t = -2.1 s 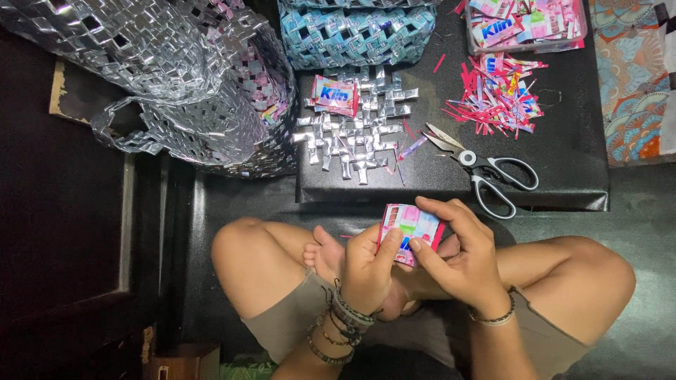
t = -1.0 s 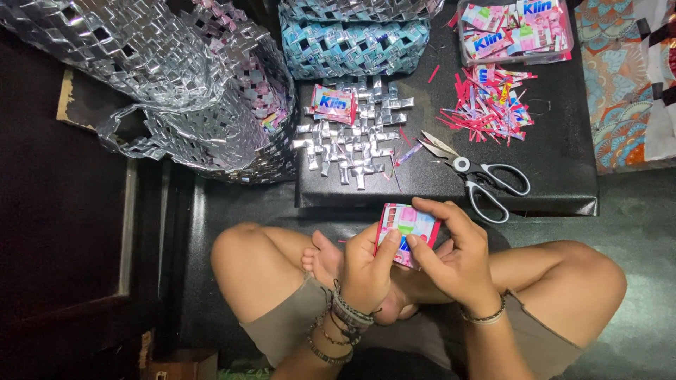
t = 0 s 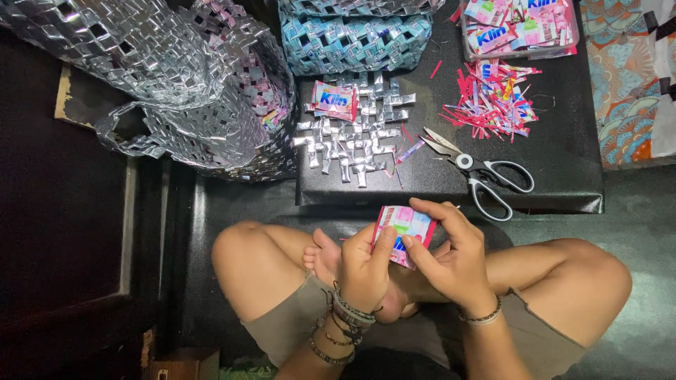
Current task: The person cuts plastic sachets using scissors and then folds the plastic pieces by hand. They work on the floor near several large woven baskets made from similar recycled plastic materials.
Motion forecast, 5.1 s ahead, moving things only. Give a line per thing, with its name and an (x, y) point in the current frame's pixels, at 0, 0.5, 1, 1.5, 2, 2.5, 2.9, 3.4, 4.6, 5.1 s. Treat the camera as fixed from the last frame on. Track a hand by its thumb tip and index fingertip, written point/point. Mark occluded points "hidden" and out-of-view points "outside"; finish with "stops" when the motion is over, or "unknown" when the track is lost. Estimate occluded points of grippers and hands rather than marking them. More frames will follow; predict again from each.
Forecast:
black and white scissors: (472, 167) (472, 167) (472, 167) (474, 167) (437, 226) (417, 227) stops
pink and green plastic sachet: (402, 234) (419, 238) (399, 188) (389, 177) (367, 160) (372, 172) (378, 175) (381, 177) (385, 168) (388, 170)
left hand: (390, 233)/(403, 232) (403, 234)/(405, 216) (377, 198)/(372, 201) (368, 190)/(364, 194) (350, 173)/(347, 184) (356, 181)/(353, 192) (362, 187)/(359, 198) (364, 189)/(360, 197) (400, 191)/(382, 178) (378, 182)/(380, 178)
right hand: (408, 241)/(414, 204) (423, 235)/(421, 182) (474, 183)/(483, 143) (489, 199)/(500, 163) (439, 257)/(442, 216) (421, 258)/(419, 221) (422, 258)/(421, 224) (422, 256)/(423, 226) (422, 252)/(421, 227) (426, 253)/(420, 230)

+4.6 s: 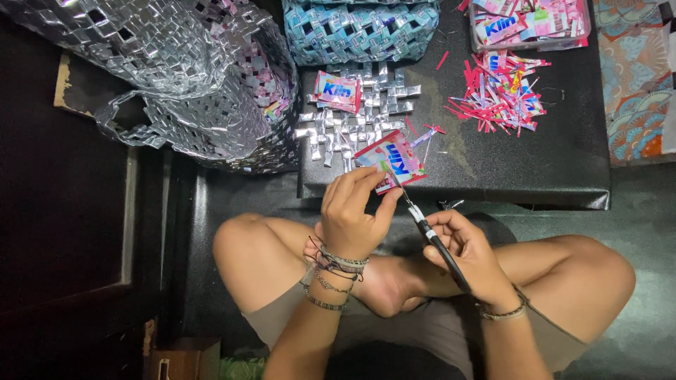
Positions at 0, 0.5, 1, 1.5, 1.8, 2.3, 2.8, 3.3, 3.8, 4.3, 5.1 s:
black and white scissors: (424, 224) (424, 225) (439, 212) (429, 216) (427, 215) (427, 216) (428, 216) (430, 217) (426, 221) (429, 216) (437, 197)
pink and green plastic sachet: (389, 163) (391, 165) (416, 144) (403, 150) (401, 152) (401, 155) (404, 162) (407, 166) (402, 172) (409, 171) (395, 163)
left hand: (404, 187)/(385, 173) (381, 177)/(383, 173) (361, 147)/(353, 132) (385, 156)/(378, 173) (383, 157)/(379, 177) (383, 160)/(377, 182) (387, 167)/(383, 190) (390, 173)/(388, 188) (384, 161)/(386, 168) (393, 161)/(393, 171) (391, 141)/(391, 148)
right hand: (424, 249)/(424, 223) (428, 250)/(423, 227) (442, 236)/(439, 214) (429, 242)/(433, 214) (427, 241)/(431, 214) (425, 241)/(430, 214) (426, 241)/(431, 213) (428, 242)/(433, 214) (424, 246)/(429, 219) (428, 241)/(432, 215) (431, 220)/(441, 195)

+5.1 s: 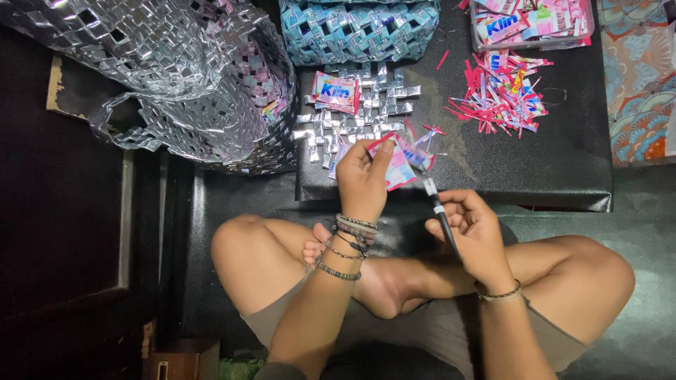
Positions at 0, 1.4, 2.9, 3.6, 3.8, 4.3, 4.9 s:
black and white scissors: (435, 199) (469, 175) (467, 173) (466, 186) (463, 205) (450, 242) (447, 244)
pink and green plastic sachet: (393, 166) (399, 202) (384, 205) (386, 209) (387, 209) (388, 222) (391, 228)
left hand: (388, 144)/(389, 151) (399, 200)/(395, 208) (384, 210)/(395, 200) (393, 207)/(387, 213) (393, 212)/(392, 212) (389, 227)/(390, 227) (392, 231)/(385, 234)
right hand: (430, 222)/(440, 198) (412, 199)/(413, 223) (478, 209)/(487, 175) (488, 222)/(489, 190) (470, 237)/(466, 202) (462, 280)/(442, 234) (457, 281)/(439, 238)

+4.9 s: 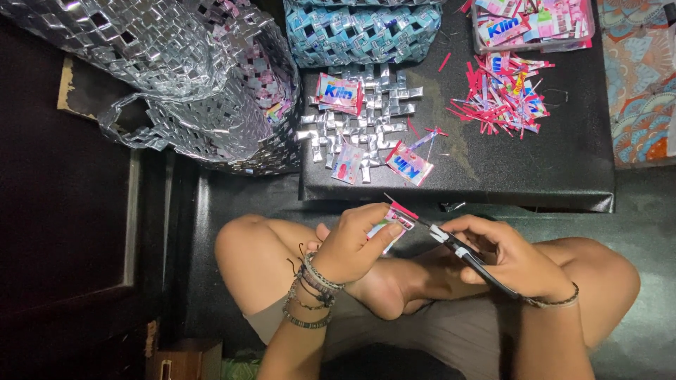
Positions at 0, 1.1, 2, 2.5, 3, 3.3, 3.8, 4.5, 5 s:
black and white scissors: (450, 243) (496, 162) (478, 168) (478, 168) (477, 166) (474, 175) (451, 236) stops
pink and green plastic sachet: (394, 226) (385, 195) (396, 206) (390, 202) (384, 198) (380, 205) (380, 209) (390, 216) (390, 216)
left hand: (396, 229)/(388, 232) (390, 197)/(393, 193) (378, 205)/(407, 200) (395, 205)/(405, 195) (388, 201)/(396, 193) (393, 207)/(383, 214) (393, 214)/(387, 219) (401, 221)/(386, 227) (400, 221)/(395, 221)
right hand: (460, 279)/(442, 237) (500, 199)/(517, 168) (412, 219)/(408, 206) (412, 227)/(402, 224) (488, 202)/(497, 165) (490, 211)/(498, 179) (466, 277)/(456, 230) (464, 274)/(454, 232) (463, 268)/(454, 231)

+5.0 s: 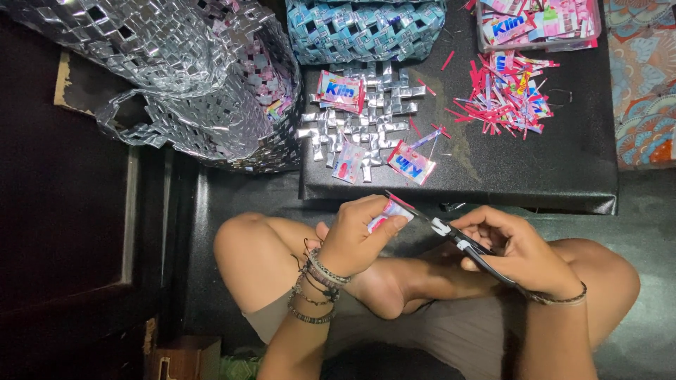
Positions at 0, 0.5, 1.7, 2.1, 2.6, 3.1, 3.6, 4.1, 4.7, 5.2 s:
black and white scissors: (451, 234) (490, 177) (438, 238) (437, 238) (478, 187) (497, 169) stops
pink and green plastic sachet: (391, 215) (382, 210) (387, 223) (386, 224) (382, 216) (375, 208) (391, 210) (393, 210) (399, 215) (410, 220)
left hand: (401, 221)/(396, 221) (392, 216)/(393, 211) (396, 231)/(395, 228) (398, 230)/(398, 226) (392, 222)/(385, 226) (394, 223)/(386, 206) (396, 224)/(409, 205) (398, 225)/(410, 195) (402, 239)/(419, 189) (389, 228)/(409, 224)
right hand: (463, 269)/(455, 232) (490, 208)/(511, 176) (454, 281)/(444, 232) (452, 275)/(443, 235) (475, 223)/(489, 185) (503, 198)/(518, 175) (397, 238)/(392, 228) (406, 228)/(398, 224) (406, 231)/(392, 211) (419, 219)/(418, 212)

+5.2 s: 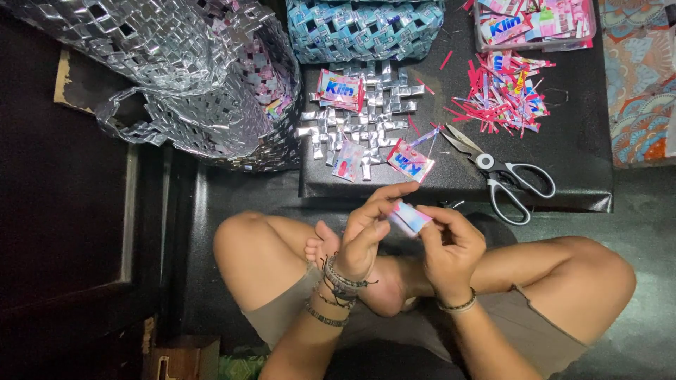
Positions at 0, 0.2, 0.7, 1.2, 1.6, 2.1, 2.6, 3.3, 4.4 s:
pink and green plastic sachet: (409, 218) (422, 216) (414, 216) (403, 222) (400, 217) (397, 216) (393, 213) (356, 88) (333, 78)
left hand: (388, 226)/(408, 221) (387, 213)/(397, 202) (415, 219)/(410, 218) (403, 222)/(400, 219) (392, 212)/(392, 210) (385, 208)/(386, 209) (379, 207)/(376, 204) (339, 147)/(333, 143) (337, 149)/(335, 144)
right hand: (418, 218)/(417, 210) (432, 216)/(432, 211) (435, 224)/(440, 208) (422, 213)/(420, 207) (420, 213)/(419, 208) (417, 212)/(416, 208) (412, 212)/(412, 207) (381, 92)/(384, 84) (414, 167)/(423, 146)

